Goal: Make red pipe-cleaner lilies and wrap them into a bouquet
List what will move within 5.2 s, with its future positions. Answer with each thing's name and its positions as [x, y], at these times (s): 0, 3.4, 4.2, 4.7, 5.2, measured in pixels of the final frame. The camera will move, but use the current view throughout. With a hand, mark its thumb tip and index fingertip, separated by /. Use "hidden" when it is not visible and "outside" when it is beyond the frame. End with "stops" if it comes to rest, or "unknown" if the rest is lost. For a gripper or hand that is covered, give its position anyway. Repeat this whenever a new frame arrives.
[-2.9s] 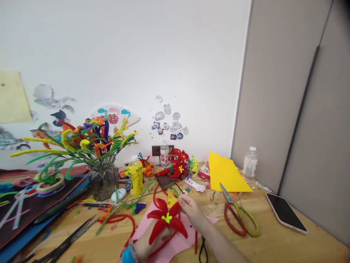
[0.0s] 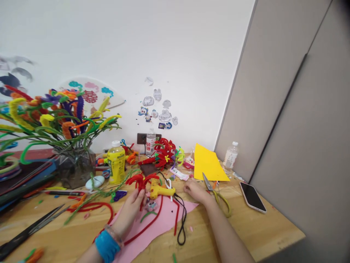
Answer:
red pipe-cleaner lily with yellow center: [142, 183] hidden [111, 176] [113, 174] [119, 178]
right hand: [187, 190]/[185, 192] [133, 193]/[131, 186] [153, 190]/[147, 192] [153, 190]/[148, 195] [151, 193]/[144, 197]

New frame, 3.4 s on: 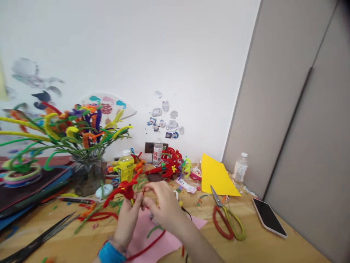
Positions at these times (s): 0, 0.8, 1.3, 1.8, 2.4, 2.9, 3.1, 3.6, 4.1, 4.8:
red pipe-cleaner lily with yellow center: hidden [122, 185] [124, 183] [129, 187] [129, 188] [127, 185] [126, 185] [120, 143] [158, 151] [170, 147]
right hand: [143, 204]/[140, 196] [161, 202]/[154, 203] [160, 201]/[155, 206] [158, 204]/[152, 208] [157, 205]/[152, 212] [154, 203]/[150, 210] [152, 202]/[149, 210] [149, 174]/[144, 173] [152, 161]/[148, 158] [164, 155]/[161, 154]

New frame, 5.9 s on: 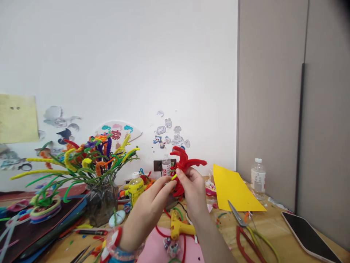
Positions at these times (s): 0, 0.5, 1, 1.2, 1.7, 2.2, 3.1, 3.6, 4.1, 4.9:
red pipe-cleaner lily with yellow center: [184, 164] [180, 165] [179, 168] [180, 168] [180, 170] [183, 175] [229, 158] [200, 165] [185, 168] [183, 165]
left hand: [167, 192]/[177, 181] [168, 192]/[170, 186] [162, 182]/[161, 183] [162, 184]/[167, 184] [171, 191]/[172, 207] [172, 204]/[171, 220] [128, 175]/[128, 175] [166, 190]/[173, 178] [171, 187]/[173, 185] [169, 191]/[175, 190]
right hand: [178, 170]/[178, 174] [173, 172]/[174, 177] [170, 177]/[170, 173] [171, 175]/[172, 173] [173, 181]/[172, 187] [175, 182]/[173, 187] [220, 160]/[218, 163] [190, 170]/[190, 168] [177, 176]/[176, 177] [174, 174]/[175, 174]

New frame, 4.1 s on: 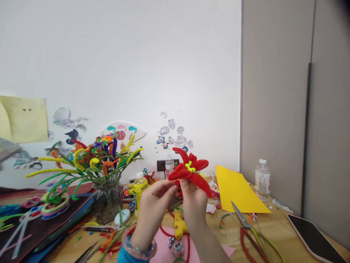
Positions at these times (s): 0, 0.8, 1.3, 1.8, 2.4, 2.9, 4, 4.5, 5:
red pipe-cleaner lily with yellow center: [189, 169] [188, 166] [188, 169] [185, 168] [189, 167] [184, 169] [187, 170] [172, 161] [102, 151]
left hand: [176, 187]/[177, 185] [174, 191]/[180, 191] [174, 185]/[173, 189] [165, 191]/[164, 182] [172, 186]/[178, 187] [169, 182]/[169, 185] [174, 187]/[176, 196] [168, 180]/[171, 180] [121, 169]/[124, 180]
right hand: [181, 177]/[180, 177] [179, 175]/[179, 174] [178, 176]/[177, 179] [176, 174]/[175, 177] [181, 173]/[180, 176] [176, 176]/[175, 176] [176, 180]/[175, 182] [174, 176]/[172, 177] [165, 211]/[160, 204]

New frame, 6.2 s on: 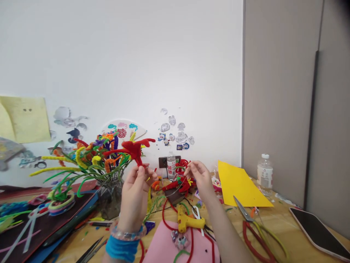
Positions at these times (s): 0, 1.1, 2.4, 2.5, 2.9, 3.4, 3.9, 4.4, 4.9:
red pipe-cleaner lily with yellow center: [133, 150] [158, 153] [152, 155] [151, 156] [160, 151] [135, 174] [136, 184] [132, 183] [135, 181]
thin dark green floral wire: [180, 186] hidden hidden hidden hidden hidden [169, 181] [169, 181] hidden
left hand: [146, 167]/[146, 168] [166, 172]/[168, 171] [164, 176]/[164, 180] [164, 176]/[164, 182] [166, 174]/[170, 172] [163, 171]/[162, 179] [162, 175]/[161, 175] [159, 175]/[161, 178] [162, 173]/[164, 181]
right hand: [191, 164]/[188, 168] [169, 183]/[164, 187] [168, 183]/[163, 190] [168, 183]/[163, 190] [170, 180]/[165, 187] [168, 179]/[168, 188] [172, 177]/[171, 183] [173, 179]/[171, 185] [173, 177]/[171, 181]

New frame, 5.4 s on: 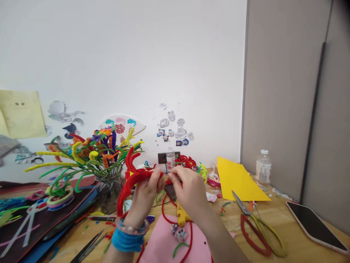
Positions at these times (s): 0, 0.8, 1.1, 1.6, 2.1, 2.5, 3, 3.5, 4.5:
red pipe-cleaner lily with yellow center: [135, 176] [136, 178] [135, 177] [130, 184] [130, 183] [130, 182] [124, 171] [114, 165] [111, 164]
left hand: [160, 169]/[155, 187] [163, 171]/[157, 187] [164, 172]/[157, 187] [163, 181]/[157, 185] unknown
right hand: [172, 174]/[171, 179] [173, 174]/[170, 182] [171, 174]/[169, 183] [168, 177]/[167, 184] [173, 183]/[186, 191] [173, 182]/[191, 188] [168, 176]/[182, 187] [166, 181]/[170, 191] [168, 182]/[176, 193]

